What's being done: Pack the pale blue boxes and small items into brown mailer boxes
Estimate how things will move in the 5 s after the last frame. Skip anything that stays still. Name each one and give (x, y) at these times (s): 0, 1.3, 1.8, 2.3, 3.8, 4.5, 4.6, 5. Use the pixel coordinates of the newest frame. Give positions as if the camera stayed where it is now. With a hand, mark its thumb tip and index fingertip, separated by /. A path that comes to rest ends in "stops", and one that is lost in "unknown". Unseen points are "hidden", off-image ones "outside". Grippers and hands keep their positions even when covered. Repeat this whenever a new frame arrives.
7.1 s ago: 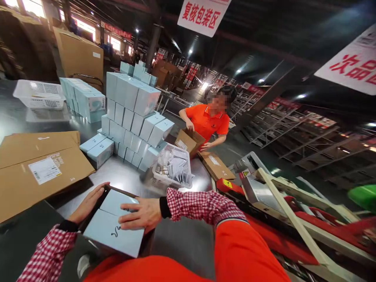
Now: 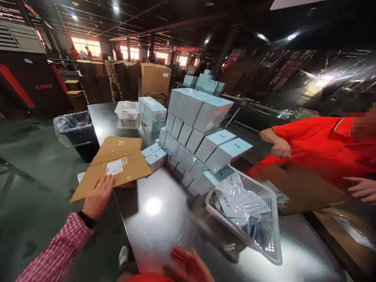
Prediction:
brown mailer box: (115, 166) (166, 264) (154, 242) (143, 245) (149, 239) (161, 205) (160, 205) (157, 223)
pair of pale blue boxes: (154, 157) (154, 157) (154, 157) (154, 157) (154, 157) (156, 152) (154, 152) (158, 165)
left hand: (107, 191)/(114, 180) (125, 244)/(144, 216) outside (132, 254)/(150, 255) (129, 200)/(136, 193) (137, 204)/(139, 189) (137, 203)/(138, 189) (140, 196)/(145, 192)
right hand: (188, 236)/(166, 238) (216, 252)/(219, 235) (185, 245)/(182, 252) (162, 233)/(158, 219) (177, 213)/(176, 219) (142, 159)/(149, 148) (142, 159)/(148, 149) (160, 161)/(164, 155)

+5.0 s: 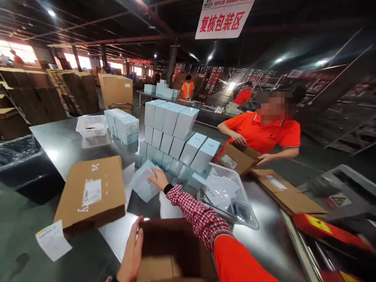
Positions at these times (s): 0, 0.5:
brown mailer box: (173, 252) (152, 265)
pair of pale blue boxes: (147, 181) outside
right hand: (149, 177)/(150, 168) outside

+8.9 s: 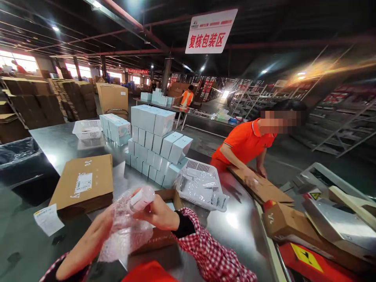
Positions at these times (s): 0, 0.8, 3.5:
brown mailer box: (159, 223) (159, 223) (147, 220)
small white bottle: (142, 199) (137, 229) hidden
clear bubble wrap pouch: (125, 229) (133, 244) hidden
right hand: (131, 221)/(131, 208) (144, 238)/(135, 216) unknown

